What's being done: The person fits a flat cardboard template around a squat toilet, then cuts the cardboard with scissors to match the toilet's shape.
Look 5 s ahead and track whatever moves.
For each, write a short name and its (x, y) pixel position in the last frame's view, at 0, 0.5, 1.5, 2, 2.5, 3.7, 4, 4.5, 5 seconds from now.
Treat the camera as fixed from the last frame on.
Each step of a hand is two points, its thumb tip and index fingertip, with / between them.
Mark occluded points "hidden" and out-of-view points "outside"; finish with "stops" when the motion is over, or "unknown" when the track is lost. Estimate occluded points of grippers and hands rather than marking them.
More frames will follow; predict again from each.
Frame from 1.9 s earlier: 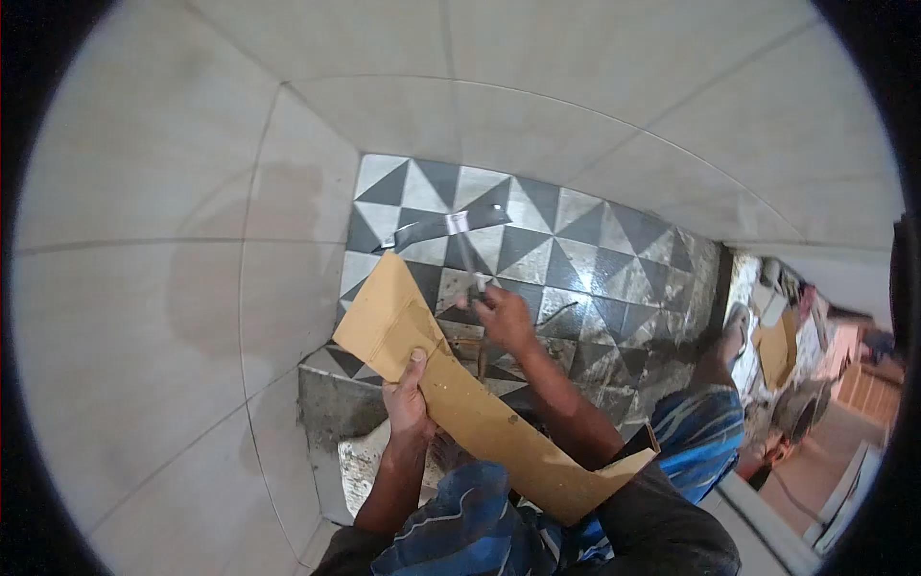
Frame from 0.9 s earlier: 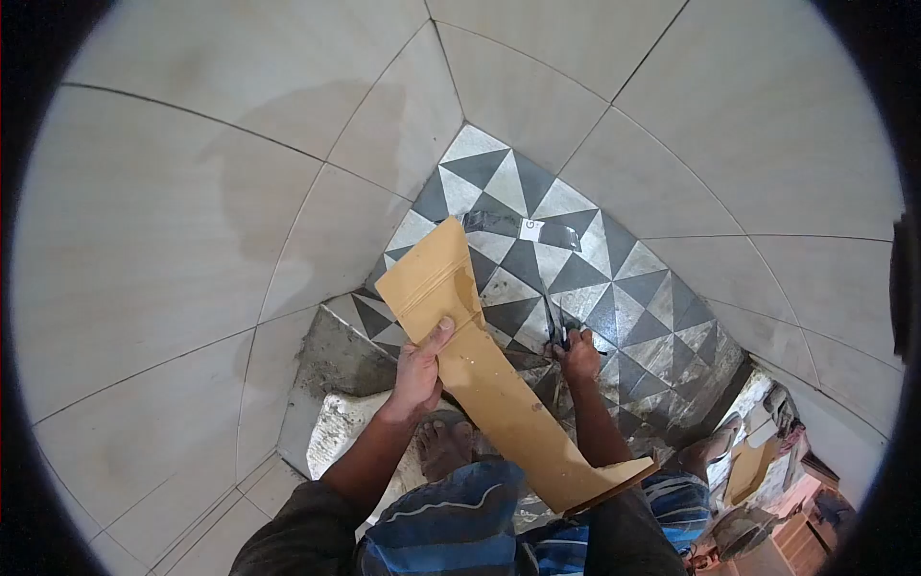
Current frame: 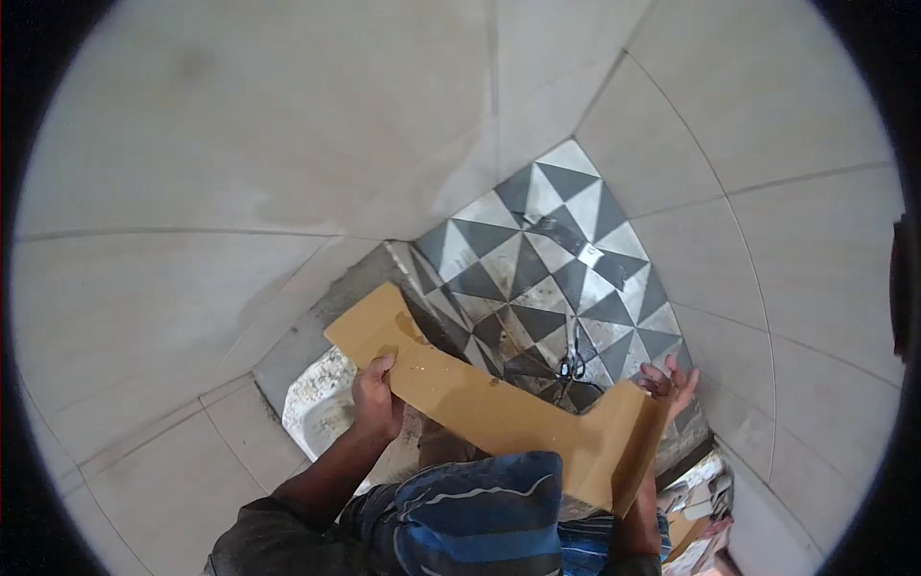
black and white printed cardboard template with brown back: (482, 409) (406, 388) (340, 320) (322, 329) (308, 333) (325, 332) (348, 315) (345, 319) (341, 321)
left hand: (387, 355)/(398, 340) (297, 391)/(274, 371) (269, 391)/(264, 397) (260, 402)/(258, 403) (259, 403)/(249, 398) (289, 426)/(271, 426) (285, 421)/(266, 427) stops
right hand: (655, 376)/(668, 356) (531, 386)/(532, 373) (436, 283)/(442, 274) (382, 289)/(395, 283) (387, 293)/(406, 262) (397, 310)/(415, 301) (429, 293)/(443, 284) (415, 302)/(439, 295) (415, 302)/(430, 294)

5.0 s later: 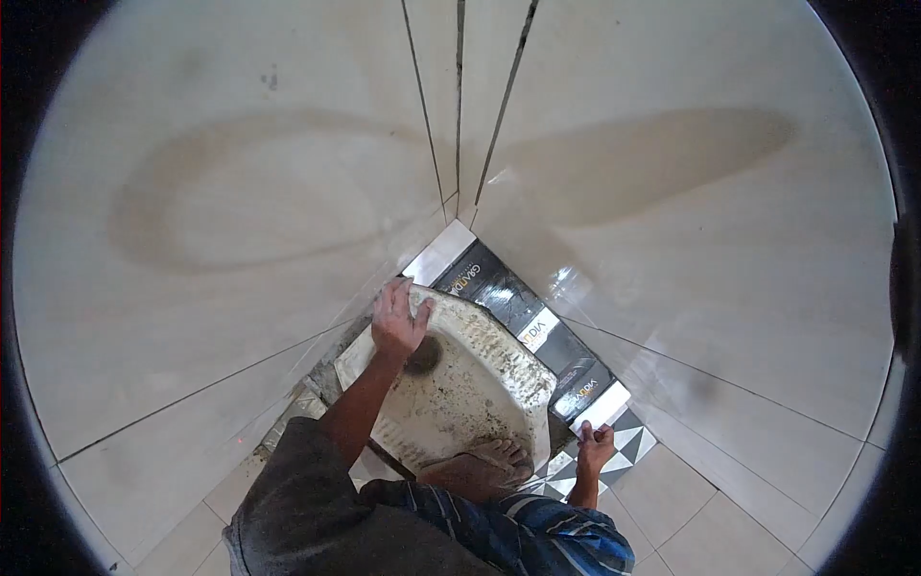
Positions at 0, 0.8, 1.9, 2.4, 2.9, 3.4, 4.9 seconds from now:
left hand: (430, 304)/(411, 280) (415, 279)/(408, 280) (405, 274)/(403, 276) stops

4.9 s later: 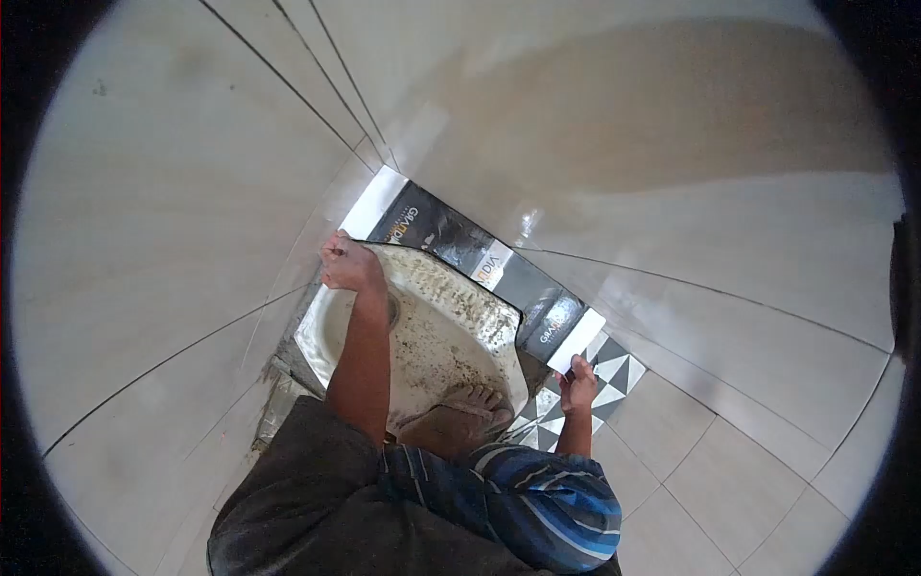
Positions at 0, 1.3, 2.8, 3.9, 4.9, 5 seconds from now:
black and white printed cardboard template with brown back: (486, 261) (493, 277) (533, 320) (602, 431) (653, 499) (650, 492)
left hand: (338, 236)/(338, 238) (339, 240)/(336, 242) (539, 365)/(541, 368) (621, 434)/(618, 421) (671, 500)/(682, 481) (671, 494)/(674, 479)
right hand: (577, 359)/(573, 358) (590, 375)/(584, 373) (581, 408)/(574, 407) (544, 446)/(538, 448) (505, 444)/(504, 447) (506, 444)/(505, 446)

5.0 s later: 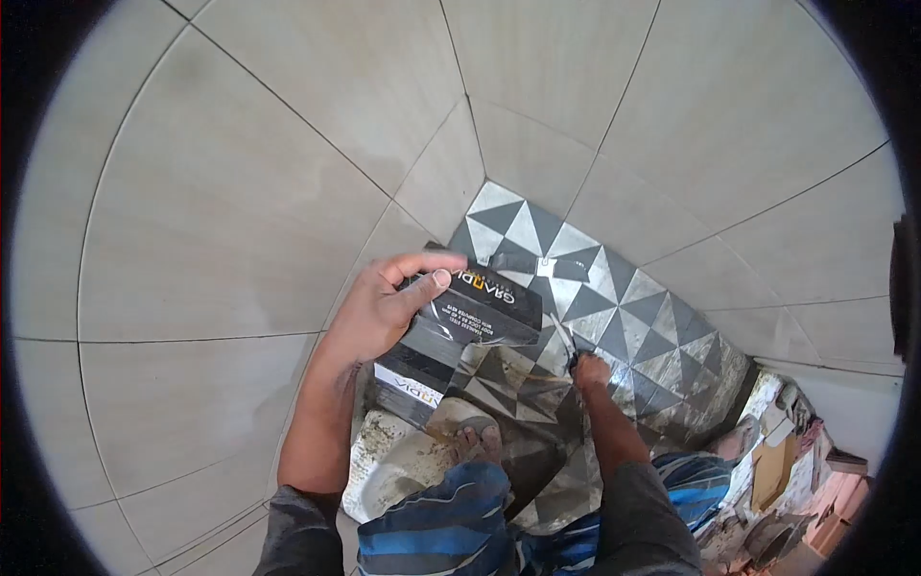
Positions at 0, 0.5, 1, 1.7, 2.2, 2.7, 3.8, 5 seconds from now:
black and white printed cardboard template with brown back: (432, 346) (426, 340) (441, 345) (443, 344) (450, 348) (454, 350) stops
black-handled metal scissors: (570, 350) (585, 351) (569, 329) (571, 330) (562, 329) stops
left hand: (453, 279)/(454, 251) (444, 282)/(456, 273) (452, 291)/(472, 284) (452, 275)/(469, 278) (462, 280)/(477, 282) (453, 258)/(483, 286) (456, 254)/(485, 291) (459, 249)/(490, 294)
right hand: (577, 367)/(585, 364) (574, 367)/(577, 361) (593, 363)/(624, 312) (607, 361)/(631, 319) (600, 358)/(622, 315) (597, 361)/(608, 318) (604, 356)/(612, 324) (597, 348)/(604, 314)

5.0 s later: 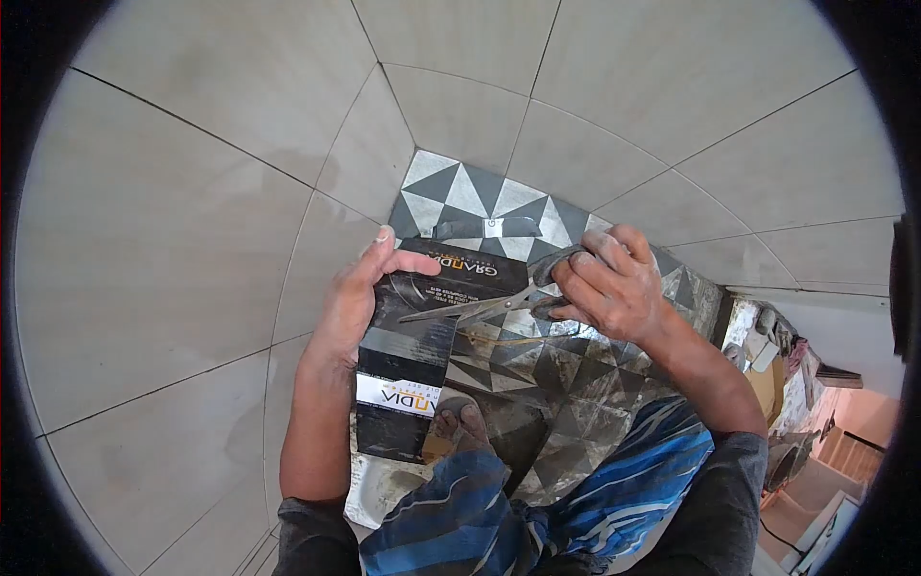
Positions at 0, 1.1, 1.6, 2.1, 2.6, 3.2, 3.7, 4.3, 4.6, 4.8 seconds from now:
black and white printed cardboard template with brown back: (409, 346) (413, 341) (415, 340) (416, 338) (400, 322) (401, 320) (385, 380) (381, 394) (378, 397) (369, 404)
black-handled metal scissors: (518, 300) (513, 297) (503, 300) (506, 298) (585, 253) (565, 297) (530, 309) (524, 325) stops
left hand: (386, 229)/(432, 271) (392, 227)/(435, 269) (391, 224)/(438, 266) (391, 224)/(438, 267) (401, 265)/(400, 237) (404, 279)/(388, 235) (381, 409)/(371, 403) (353, 454)/(355, 439) (359, 495)/(359, 479) (353, 504)/(351, 496)
right hand: (563, 310)/(565, 272) (559, 305)/(560, 265) (556, 306)/(550, 267) (557, 311)/(554, 267) (590, 299)/(615, 273) (550, 326)/(550, 327) (528, 330)/(547, 316) (436, 312)/(441, 326) (446, 294)/(441, 298) (453, 291)/(450, 285)

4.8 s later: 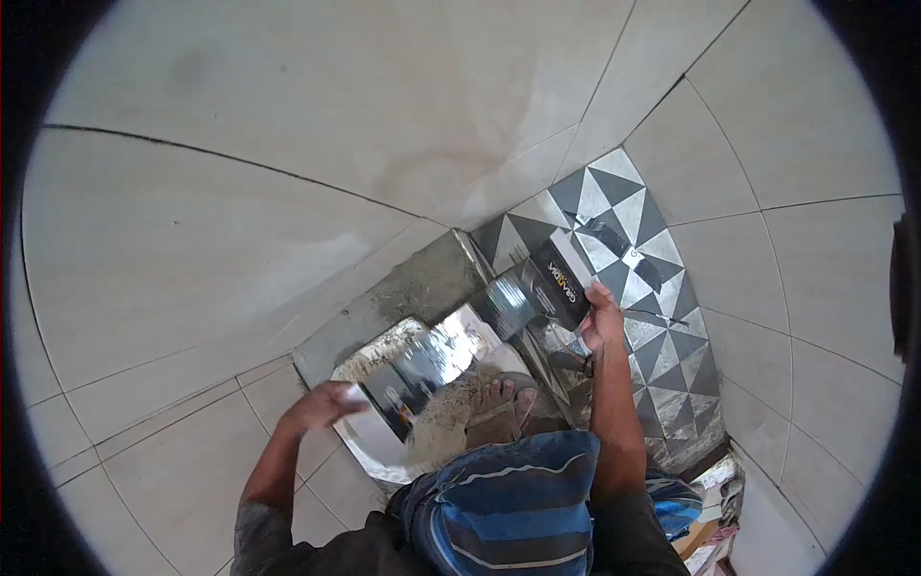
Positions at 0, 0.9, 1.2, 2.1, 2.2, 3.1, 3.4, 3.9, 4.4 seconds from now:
black and white printed cardboard template with brown back: (463, 334) (375, 308) (371, 311) (378, 311) (378, 310) stops
small marking pencil: hidden hidden hidden hidden hidden hidden hidden (604, 356) (499, 295)
left hand: (363, 411)/(363, 401) (286, 369)/(273, 366) (328, 376)/(312, 370) (330, 368)/(317, 370) (330, 364)/(315, 367) (491, 310)/(483, 265) (491, 309)/(474, 260) (487, 299)/(471, 257) unknown
right hand: (588, 288)/(585, 280) (479, 291)/(494, 286) (481, 290)/(494, 285) (483, 288)/(501, 288) (483, 286)/(502, 287) (593, 341)/(598, 346) (596, 382)/(612, 374) (597, 354)/(607, 350) (497, 291)/(500, 287)

